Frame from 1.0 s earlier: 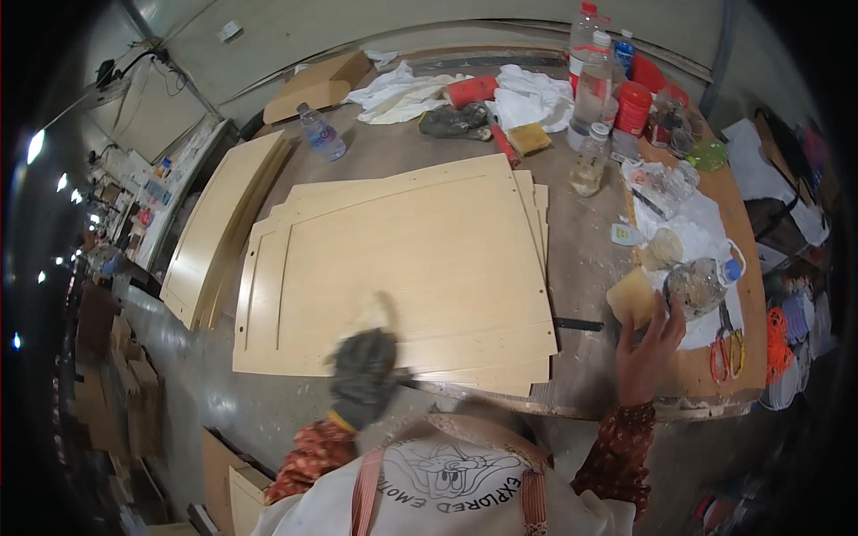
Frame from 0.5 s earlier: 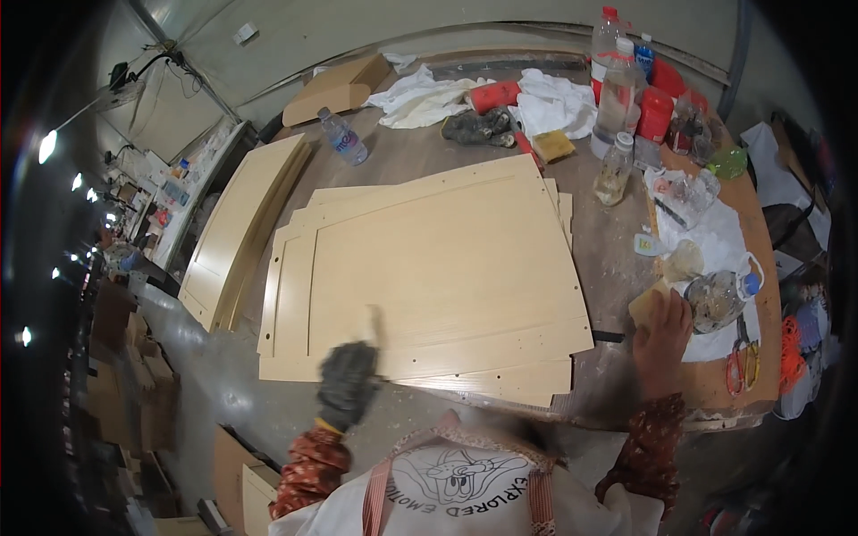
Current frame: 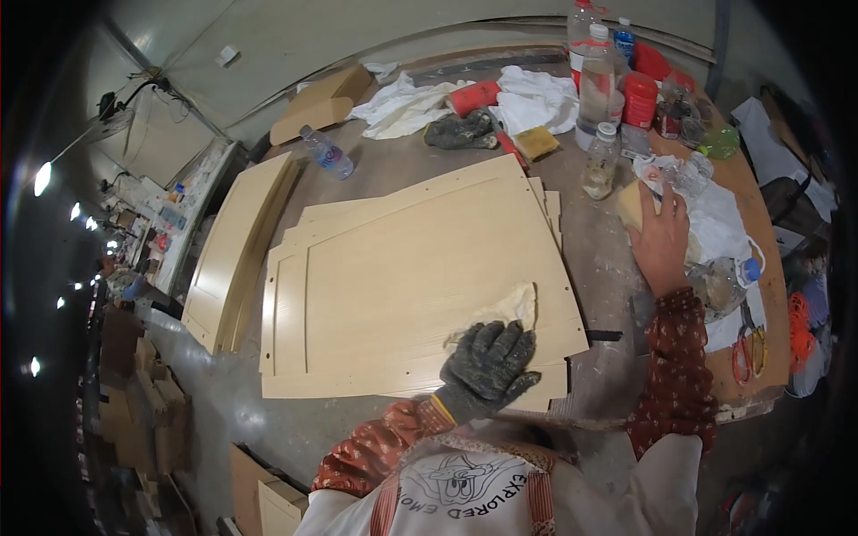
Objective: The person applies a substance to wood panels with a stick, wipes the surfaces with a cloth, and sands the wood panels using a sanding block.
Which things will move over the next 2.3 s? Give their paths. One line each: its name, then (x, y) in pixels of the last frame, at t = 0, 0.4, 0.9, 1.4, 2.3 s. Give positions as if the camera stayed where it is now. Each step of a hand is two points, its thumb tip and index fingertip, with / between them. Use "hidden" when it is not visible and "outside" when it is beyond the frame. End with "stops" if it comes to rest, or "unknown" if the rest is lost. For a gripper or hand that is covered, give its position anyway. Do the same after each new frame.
pale yellow wiping cloth: (501, 316) (467, 349) stops
grey sanding block: hidden (646, 312) (550, 231) (555, 267) (531, 233)
light wood door panel: (418, 275) (418, 291) (409, 303) stops
left hand: (527, 373)/(522, 337) (479, 403)/(483, 373) (492, 406)/(485, 371) (481, 398)/(485, 371) (479, 393)/(489, 370)
right hand: (641, 225)/(649, 188) (631, 334)/(650, 305) (556, 262)/(541, 236) (563, 284)/(547, 259) (544, 262)/(526, 240)

